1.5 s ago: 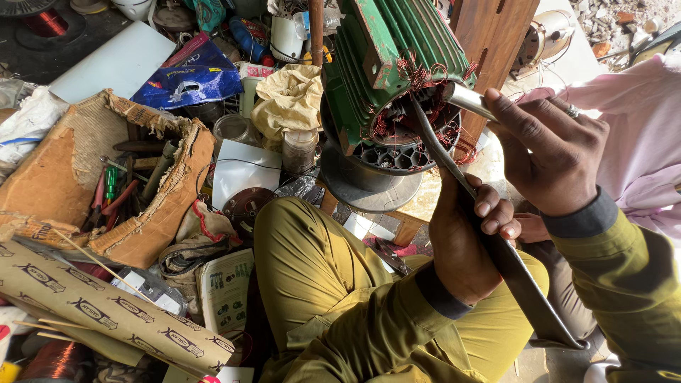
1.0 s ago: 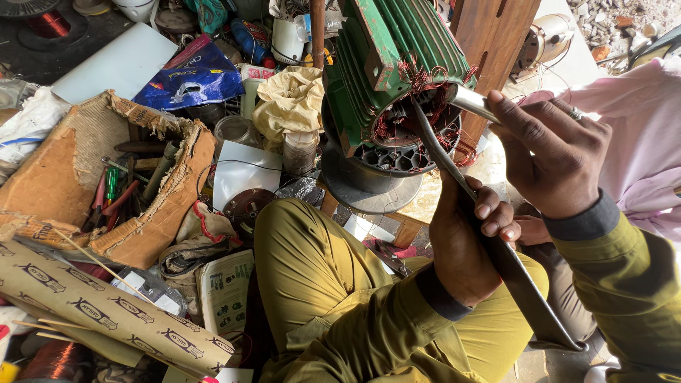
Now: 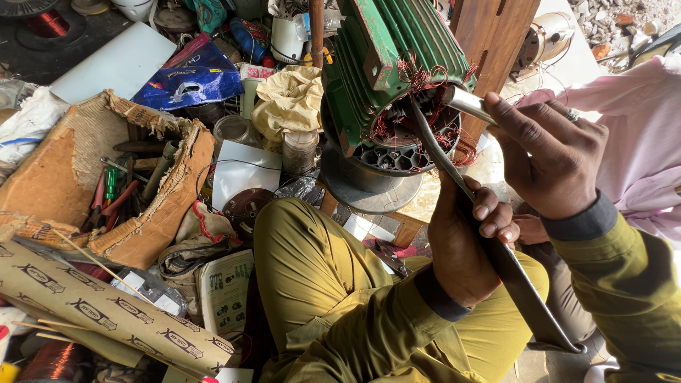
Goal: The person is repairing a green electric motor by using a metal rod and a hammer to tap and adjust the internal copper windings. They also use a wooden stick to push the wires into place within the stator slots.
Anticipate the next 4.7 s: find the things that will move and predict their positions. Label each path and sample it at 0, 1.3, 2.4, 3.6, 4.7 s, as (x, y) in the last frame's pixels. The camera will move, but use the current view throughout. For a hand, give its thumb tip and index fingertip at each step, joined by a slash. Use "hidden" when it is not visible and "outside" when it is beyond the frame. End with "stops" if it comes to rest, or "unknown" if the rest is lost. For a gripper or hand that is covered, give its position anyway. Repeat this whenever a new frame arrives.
long flat dark metal bar: (490, 235) (485, 232) (483, 233) (487, 232) (474, 214)
short shiny steel rod: (492, 113) (462, 126) (467, 123) (494, 114) (474, 116)
left hand: (445, 180)/(472, 190) (444, 177)/(469, 189) (441, 177)/(467, 191) (443, 178)/(472, 189) (431, 162)/(458, 177)
right hand: (495, 122)/(488, 94) (469, 143)/(450, 112) (470, 134)/(456, 105) (495, 120)/(505, 111) (479, 130)/(477, 124)

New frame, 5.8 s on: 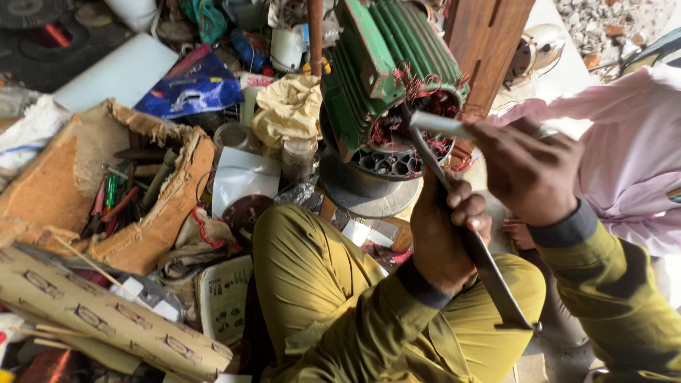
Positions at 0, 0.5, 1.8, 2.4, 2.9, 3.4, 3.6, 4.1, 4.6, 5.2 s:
long flat dark metal bar: (465, 220) (463, 215) (458, 220) (457, 217) (460, 208) (460, 216) (460, 218) (451, 214) (450, 203) (463, 205)
short shiny steel rod: (460, 131) (477, 116) (508, 111) (465, 116) (452, 124) (503, 112) (502, 111) (484, 115) (478, 114) (469, 113)
left hand: (425, 169)/(451, 176) (420, 165)/(449, 175) (419, 170)/(442, 175) (423, 160)/(443, 193) (418, 158)/(452, 161) (423, 170)/(450, 177) (421, 170)/(448, 182) (412, 163)/(444, 173) (413, 156)/(438, 184) (422, 162)/(452, 170)
right hand: (485, 137)/(474, 125) (493, 125)/(485, 113) (524, 118)/(526, 101) (483, 125)/(473, 108) (472, 136)/(461, 119) (515, 117)/(518, 101) (520, 123)/(522, 106) (500, 127)/(499, 109) (489, 124)/(488, 107) (493, 128)/(478, 122)

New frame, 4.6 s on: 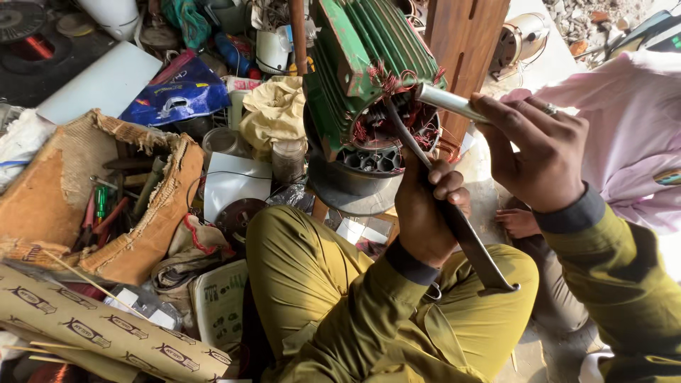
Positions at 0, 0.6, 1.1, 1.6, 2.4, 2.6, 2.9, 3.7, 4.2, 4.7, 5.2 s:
long flat dark metal bar: (443, 199) (456, 201) (455, 203) (456, 230) (457, 223) (469, 220) (483, 219) (482, 217) (475, 217) stops
short shiny steel rod: (468, 109) (458, 107) (482, 114) (444, 137) (456, 157) (445, 160) (447, 159) (450, 151) (444, 150) stops
left hand: (406, 152)/(430, 179) (414, 157)/(444, 166) (418, 161)/(443, 171) (429, 186)/(452, 224) (433, 186)/(458, 194) (444, 190)/(464, 180) (458, 188)/(475, 181) (453, 175)/(471, 170) (444, 174)/(464, 173) stops
right hand: (480, 118)/(478, 101) (483, 122)/(468, 117) (495, 128)/(495, 108) (480, 163)/(446, 121) (458, 172)/(460, 143) (459, 174)/(447, 146) (462, 170)/(447, 142) (457, 169)/(450, 133) (449, 173)/(446, 133) stops

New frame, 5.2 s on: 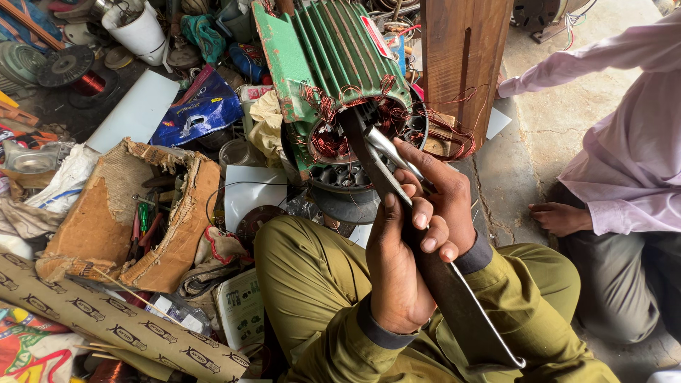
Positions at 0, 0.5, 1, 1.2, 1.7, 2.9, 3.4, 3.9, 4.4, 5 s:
short shiny steel rod: (401, 160) (402, 157) (403, 158) (402, 158) (403, 159) (405, 156) (401, 157) (400, 157) (400, 156) (410, 143)
right hand: (410, 181)/(403, 141) (411, 176)/(401, 141) (412, 178)/(403, 141) (411, 178)/(402, 141) (414, 178)/(403, 142) (415, 177)/(406, 137) (413, 179)/(402, 137) (413, 178)/(402, 139) (410, 177)/(400, 140) (414, 158)/(413, 125)

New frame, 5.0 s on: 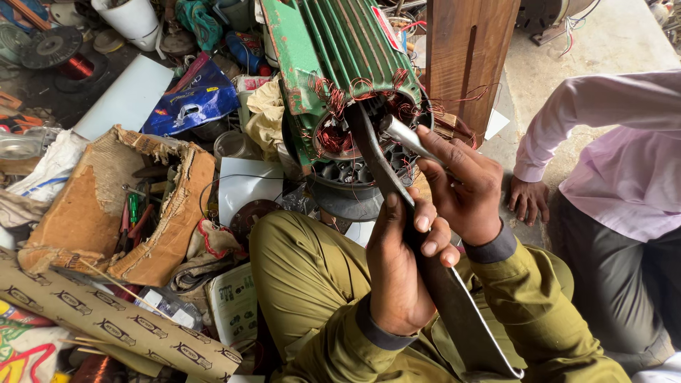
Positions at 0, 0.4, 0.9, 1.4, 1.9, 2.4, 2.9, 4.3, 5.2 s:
long flat dark metal bar: (421, 240) (416, 248) (418, 254) (419, 244) (417, 256) (416, 249) (414, 231) (436, 300) (561, 280)
short shiny steel rod: (419, 146) (407, 153) (420, 145) (408, 151) (434, 148) (434, 144) (434, 140) (448, 289) (595, 240)
left hand: (386, 199)/(414, 196) (386, 202)/(412, 199) (387, 213)/(414, 212) (387, 200)/(413, 199) (388, 212)/(416, 213) (386, 208)/(411, 208) (383, 185)/(407, 186) (433, 317)/(449, 294) (393, 302)/(390, 298)
right hand: (422, 160)/(423, 128) (413, 167)/(409, 133) (424, 161)/(424, 125) (413, 169)/(407, 135) (431, 161)/(440, 130) (436, 157)/(437, 127) (440, 158)/(442, 136) (429, 301)/(434, 285) (573, 243)/(568, 247)

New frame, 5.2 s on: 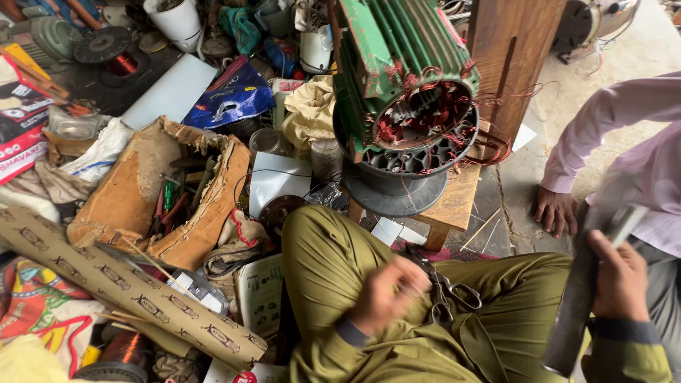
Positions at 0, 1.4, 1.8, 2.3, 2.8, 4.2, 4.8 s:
green electric motor stator: (404, 70) (433, 79) (409, 83) (410, 75) (399, 69) (378, 65) (378, 65)
long flat dark metal bar: (585, 274) (553, 280) (551, 283) (558, 282) (554, 280) (424, 243) (416, 239)
short shiny steel rod: (619, 234) (566, 236) (564, 237) (573, 236) (568, 234) (403, 168) (457, 198)
left hand: (423, 283)/(419, 280) (481, 27)/outside (325, 59)/(335, 21) (359, 96)/(336, 49) (366, 110)/(332, 84) (405, 246)/(440, 250) (397, 212)/(423, 207)
right hand: (597, 238)/(592, 242) (547, 241)/(546, 244) (543, 244)/(542, 246) (554, 244)/(551, 242) (546, 242)/(547, 240) (402, 189)/(405, 142) (452, 212)/(450, 185)

